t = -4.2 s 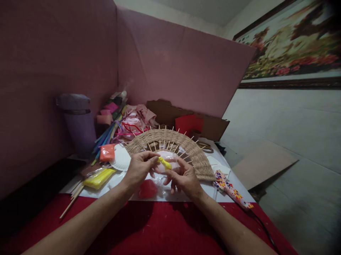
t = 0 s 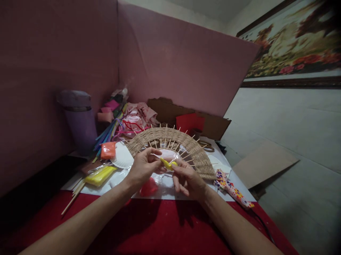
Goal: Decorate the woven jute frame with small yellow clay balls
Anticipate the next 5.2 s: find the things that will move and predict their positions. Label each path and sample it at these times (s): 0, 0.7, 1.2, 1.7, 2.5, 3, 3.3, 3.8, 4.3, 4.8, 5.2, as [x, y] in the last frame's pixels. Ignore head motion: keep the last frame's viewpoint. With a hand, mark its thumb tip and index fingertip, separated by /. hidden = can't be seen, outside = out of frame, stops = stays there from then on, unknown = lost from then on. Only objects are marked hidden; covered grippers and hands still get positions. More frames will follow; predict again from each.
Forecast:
small piece of yellow clay: [168, 164] [164, 163] [166, 168] [165, 173] [158, 183] [155, 184] [167, 165] [169, 165] [166, 165] [170, 163] [170, 167]
small clear plastic clay wrapper: [168, 164] [165, 164] [166, 169] [165, 175] [159, 181] [157, 182] [165, 165] [167, 166] [165, 166] [167, 165] [168, 168]
left hand: [166, 161]/[161, 155] [161, 156]/[159, 154] [168, 164]/[165, 158] [169, 163]/[167, 166] [170, 170]/[164, 174] [171, 168]/[164, 172] [164, 155]/[163, 160] [168, 162]/[166, 165] [165, 161]/[163, 164] [165, 161]/[164, 164] [167, 163]/[166, 165]
right hand: [172, 164]/[161, 161] [168, 166]/[161, 158] [171, 169]/[169, 165] [169, 172]/[166, 172] [161, 187]/[155, 186] [160, 187]/[155, 187] [169, 165]/[164, 164] [171, 165]/[168, 161] [170, 167]/[166, 160] [170, 165]/[170, 159] [171, 169]/[169, 163]

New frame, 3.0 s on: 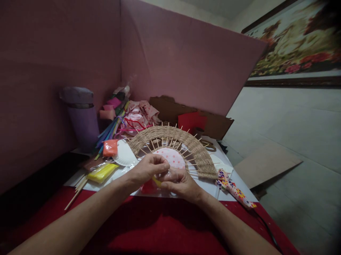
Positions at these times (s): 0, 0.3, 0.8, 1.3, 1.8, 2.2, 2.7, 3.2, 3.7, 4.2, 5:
small piece of yellow clay: [157, 182] [169, 164] [171, 163] [168, 163] [172, 162] [172, 165] [172, 165] [173, 166] [174, 165] [174, 165] [168, 160]
small clear plastic clay wrapper: [159, 180] [167, 163] [169, 165] [168, 165] [169, 163] [170, 166] [170, 165] [170, 165] [169, 162] stops
left hand: [173, 166]/[166, 170] [167, 154]/[165, 158] [170, 160]/[168, 163] [168, 159]/[165, 162] [168, 159]/[166, 162] [169, 161]/[168, 164] [168, 158]/[167, 160] [167, 158]/[166, 162] [164, 155]/[164, 160] stops
right hand: [162, 185]/[157, 185] [171, 164]/[166, 162] [173, 163]/[170, 160] [172, 166]/[168, 158] [172, 164]/[172, 157] [173, 167]/[171, 161] [174, 166]/[170, 158] [173, 168]/[168, 160] [172, 166]/[173, 163] [171, 166]/[172, 165] [181, 157]/[172, 158]

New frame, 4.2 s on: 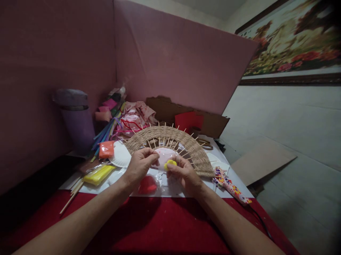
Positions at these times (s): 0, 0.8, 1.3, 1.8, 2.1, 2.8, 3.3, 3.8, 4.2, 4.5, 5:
small piece of yellow clay: [170, 164] [164, 160] [162, 162] [160, 165] [160, 164] [163, 164] [163, 161] [163, 162] [162, 163] [162, 165] [163, 166]
small clear plastic clay wrapper: [165, 161] [165, 161] [164, 164] [162, 166] [162, 166] [165, 166] [164, 162] [164, 163] [163, 165] [163, 168] [164, 169]
left hand: [160, 156]/[159, 160] [161, 155]/[157, 159] [157, 155]/[156, 159] [153, 159]/[154, 164] [153, 158]/[154, 163] [156, 160]/[157, 166] [154, 159]/[156, 162] [157, 157]/[157, 160] [155, 158]/[157, 161] [156, 162]/[157, 166] [156, 163]/[156, 168]
right hand: [167, 166]/[168, 165] [177, 156]/[168, 158] [167, 165]/[163, 159] [163, 168]/[164, 175] [162, 170]/[162, 175] [164, 166]/[165, 170] [169, 161]/[165, 163] [168, 164]/[162, 165] [164, 170]/[162, 171] [163, 169]/[162, 174] [162, 169]/[161, 174]

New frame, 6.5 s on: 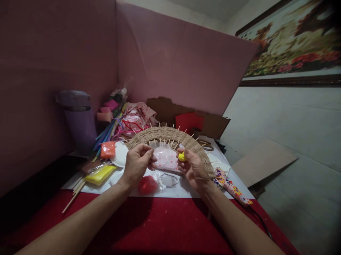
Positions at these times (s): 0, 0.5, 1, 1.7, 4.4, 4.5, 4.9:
small piece of yellow clay: [182, 157] [182, 157] [184, 161] [188, 161] [173, 155] [172, 159] [161, 156]
right hand: [184, 150]/[179, 150] [182, 150]/[177, 151] [186, 147]/[182, 145] [179, 152]/[174, 156] [174, 159]/[172, 149] [171, 162]/[170, 151] [170, 157]/[169, 153]

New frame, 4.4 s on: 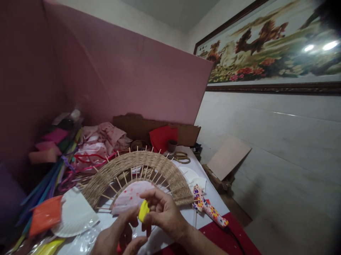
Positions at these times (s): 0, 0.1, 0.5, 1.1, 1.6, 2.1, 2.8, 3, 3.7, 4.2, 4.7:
small piece of yellow clay: [144, 210] [142, 216] [128, 216] [118, 215] [120, 214] [121, 221] [120, 215] [107, 224] [120, 214] [132, 197] [141, 185]
right hand: [143, 222]/[143, 197] [140, 227]/[142, 198] [141, 214]/[140, 202] [140, 221]/[134, 220] [143, 222]/[136, 220] [143, 223]/[138, 221] [143, 224]/[138, 222] [143, 223]/[138, 222] [143, 222]/[136, 222] [163, 180]/[149, 186] [152, 188]/[148, 177]

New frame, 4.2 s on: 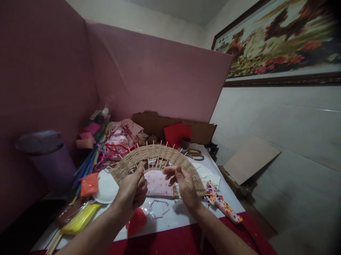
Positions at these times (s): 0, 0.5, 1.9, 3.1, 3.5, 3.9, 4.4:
small piece of yellow clay: [150, 179] [157, 171] [156, 172] hidden hidden [159, 177] [160, 187]
left hand: [145, 163]/[139, 185] [162, 172]/[160, 165] [157, 173]/[160, 167] [172, 172]/[174, 170] unknown
right hand: [176, 167]/[164, 172] [166, 175]/[163, 165] [167, 182]/[162, 179] [153, 202]/[153, 172] [159, 192]/[158, 170] [198, 159]/[191, 152] [200, 179]/[199, 171]

